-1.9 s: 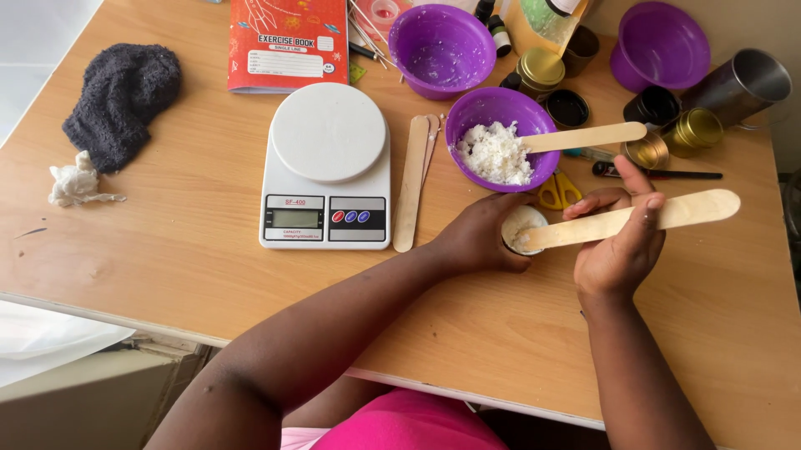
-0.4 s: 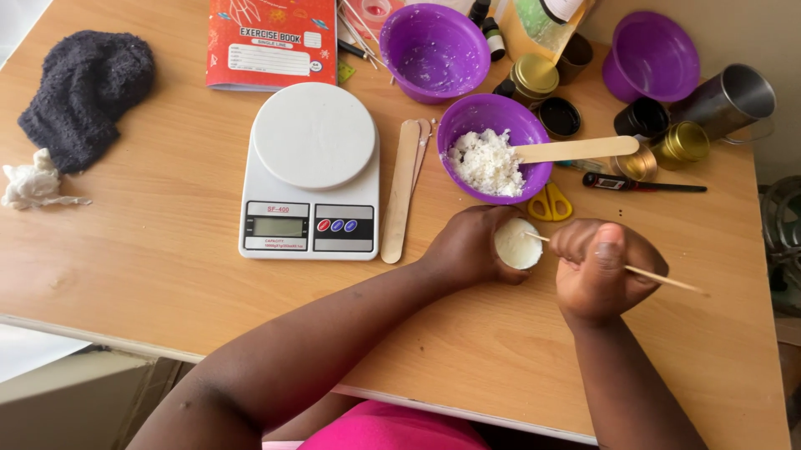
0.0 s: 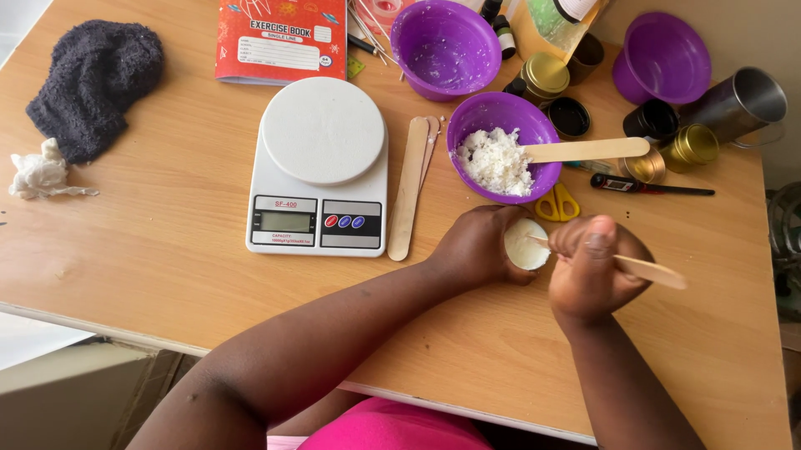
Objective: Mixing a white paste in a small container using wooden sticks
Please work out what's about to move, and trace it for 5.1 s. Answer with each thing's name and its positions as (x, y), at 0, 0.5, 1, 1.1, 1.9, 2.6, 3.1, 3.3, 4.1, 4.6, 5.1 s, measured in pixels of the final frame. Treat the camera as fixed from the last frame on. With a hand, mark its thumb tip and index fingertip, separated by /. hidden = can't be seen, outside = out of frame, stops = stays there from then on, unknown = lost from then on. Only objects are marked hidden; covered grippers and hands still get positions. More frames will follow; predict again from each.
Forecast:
wide wooden craft stick: (609, 260) (605, 217) (604, 185) (604, 184) (613, 202) (553, 272) (553, 247) (578, 222) (606, 183) (596, 237) (598, 249)
left hand: (532, 273)/(532, 224) (533, 277)/(530, 222) (535, 276)/(533, 222) (535, 275)/(532, 221) (534, 279)/(530, 224) (530, 272)/(526, 226) (523, 261)/(515, 239) (535, 276)/(529, 225) stops
right hand: (605, 227)/(575, 262) (588, 177)/(570, 231) (581, 149)/(586, 203) (582, 147)/(587, 198) (601, 157)/(601, 212) (527, 228)/(528, 273) (531, 208)/(536, 257) (553, 185)/(544, 233) (591, 144)/(593, 190) (577, 198)/(558, 250) (586, 213)/(564, 249)

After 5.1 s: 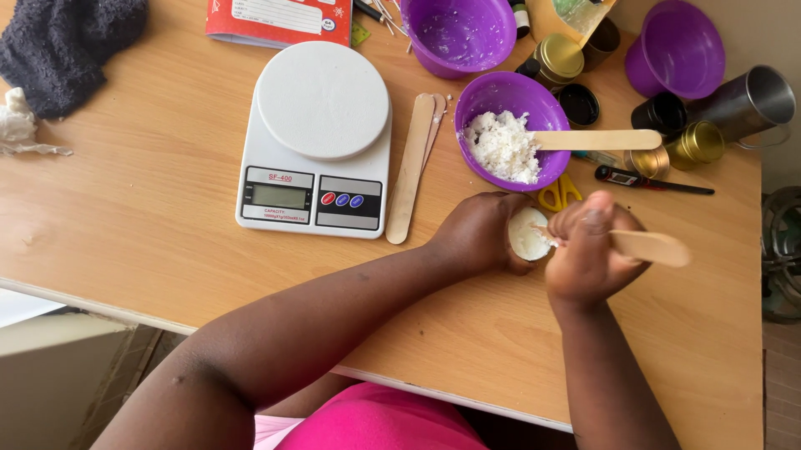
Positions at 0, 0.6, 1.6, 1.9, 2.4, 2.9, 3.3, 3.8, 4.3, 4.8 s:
wide wooden craft stick: (611, 241) (532, 220) (621, 193) (633, 207) (595, 255) (510, 261) (622, 199) (623, 183) (612, 253) (511, 296)
left hand: (532, 263)/(534, 217) (526, 239)/(519, 224) (531, 267)/(531, 222) (529, 270)/(532, 224) (539, 272)/(530, 213) (538, 243)/(524, 226) (539, 266)/(532, 211) (539, 270)/(536, 216) (535, 262)/(531, 225) (521, 257)/(522, 217)
right hand: (602, 204)/(573, 240) (520, 184)/(522, 235) (623, 153)/(617, 190) (638, 166)/(624, 214) (577, 214)/(548, 249) (483, 231)/(502, 266) (595, 162)/(588, 219) (615, 142)/(614, 190) (588, 217)/(559, 254) (477, 263)/(506, 293)

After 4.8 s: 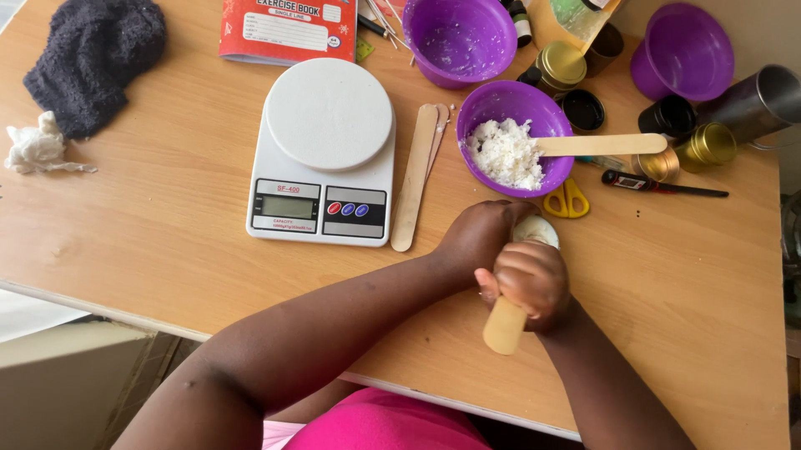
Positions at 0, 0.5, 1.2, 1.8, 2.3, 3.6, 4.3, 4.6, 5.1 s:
wide wooden craft stick: (514, 300) (578, 223) (637, 224) (648, 271) (660, 264) (669, 257) (646, 277) (639, 276) (583, 292)
left hand: (527, 262)/(527, 222) (541, 268)/(532, 224) (540, 273)/(537, 219) (536, 269)/(535, 225) (536, 268)/(535, 228) (536, 272)/(537, 226) (538, 269)/(535, 227) stops
right hand: (480, 267)/(510, 298) (535, 196)/(546, 239) (622, 188)/(609, 237) (620, 243)/(621, 275) (636, 235)/(637, 266) (651, 227)/(641, 263) (608, 262)/(626, 275) (601, 262)/(622, 280) (537, 269)/(573, 287)

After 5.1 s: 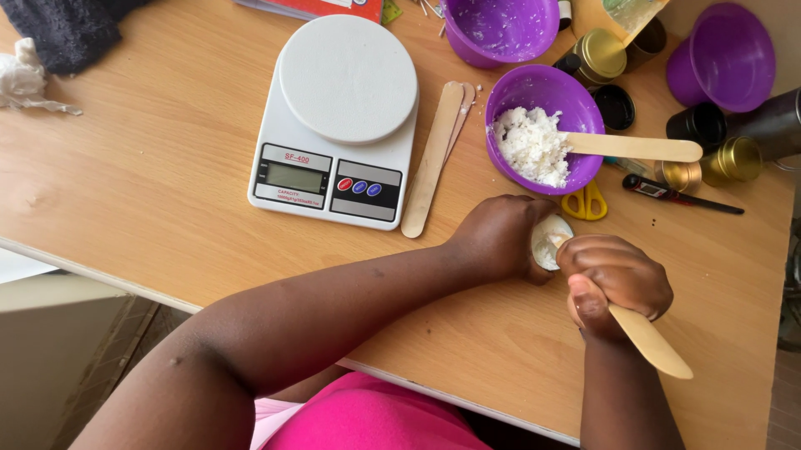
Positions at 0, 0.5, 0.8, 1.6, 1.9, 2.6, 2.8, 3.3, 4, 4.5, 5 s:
wide wooden craft stick: (621, 310) (628, 274) (644, 247) (657, 203) (672, 231) (763, 159) (711, 135) (691, 168) (655, 176) (667, 176) (659, 160)
small round jar of white paste: (551, 243) (551, 244) (552, 244) (555, 244) (552, 247) (591, 116) (587, 92) (580, 94) (585, 100) (580, 98) (582, 91)
left hand: (553, 269)/(551, 227) (553, 267)/(545, 234) (551, 267)/(548, 231) (545, 276)/(552, 220) (546, 277)/(554, 222) (573, 134)/(652, 63) (562, 109)/(643, 47) (551, 107)/(635, 58) (561, 95)/(613, 81) (545, 103)/(604, 84) (587, 73)/(622, 70)
right hand: (575, 282)/(606, 302) (585, 241)/(599, 272) (597, 212)/(592, 253) (627, 169)/(628, 217) (663, 194)/(641, 236) (751, 116)/(697, 114) (706, 102)/(668, 91) (672, 134)/(645, 129) (628, 145)/(614, 149) (640, 143)/(617, 156) (633, 141)/(608, 145)

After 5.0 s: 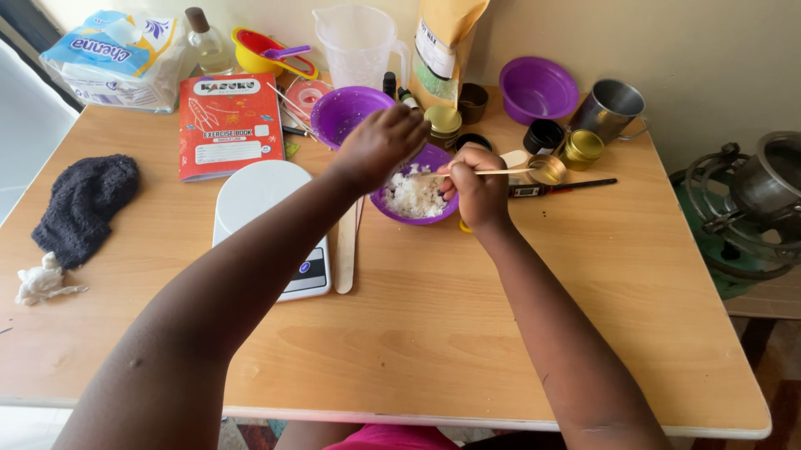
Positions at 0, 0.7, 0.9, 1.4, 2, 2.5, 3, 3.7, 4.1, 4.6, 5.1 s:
wide wooden craft stick: (476, 172) (485, 178) (479, 183) (484, 178) (500, 156) (482, 160) (489, 158) (508, 147) (501, 150) (501, 148) (560, 152)
small round jar of white paste: (409, 151) (422, 157) (414, 163) (416, 157) (396, 130) (422, 160) (430, 160) (412, 162) (414, 158) (389, 140) (432, 265)
left hand: (407, 140)/(423, 131) (409, 168)/(435, 138) (414, 159)/(432, 138) (409, 154)/(430, 131) (395, 150)/(398, 100) (424, 185)/(422, 135) (413, 172)/(425, 141) (412, 194)/(415, 139) (413, 193)/(420, 130) (413, 179)/(392, 124) (447, 305)/(445, 244)
right hand: (451, 168)/(441, 176) (451, 168)/(442, 177) (456, 165)/(447, 172) (456, 165)/(443, 171) (492, 130)/(469, 143) (473, 132)/(450, 145) (480, 133)/(455, 147) (508, 121)/(477, 129) (502, 129)/(472, 138) (493, 121)/(465, 133) (569, 111)/(510, 142)

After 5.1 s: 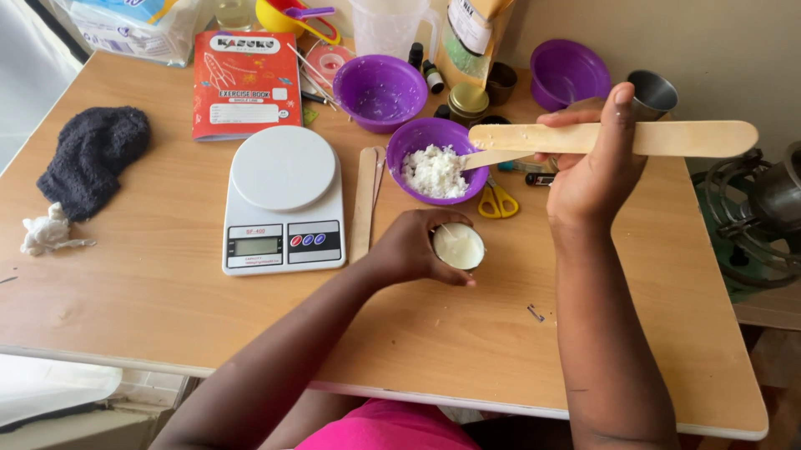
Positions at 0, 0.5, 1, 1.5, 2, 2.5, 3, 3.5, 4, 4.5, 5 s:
wide wooden craft stick: (612, 139) (569, 204) (553, 213) (577, 204) (573, 205) (569, 208) (575, 205) (581, 206) (595, 208) (589, 208) (586, 208)
left hand: (469, 289)/(469, 227) (458, 300)/(465, 228) (453, 287)/(456, 220) (432, 360)/(417, 301) (455, 217)/(422, 200) (437, 156)/(444, 143) (449, 186)/(445, 136) (463, 285)/(468, 232) (469, 249)/(466, 246) (436, 260)/(444, 251) (459, 251)/(463, 235)
right hand: (632, 95)/(557, 125) (580, 171)/(534, 197) (536, 185)/(511, 220) (578, 174)/(542, 208) (582, 176)/(542, 206) (576, 178)/(537, 210) (584, 174)/(545, 205) (599, 176)/(558, 203) (623, 179)/(578, 201) (609, 178)/(556, 204) (605, 179)/(553, 206)

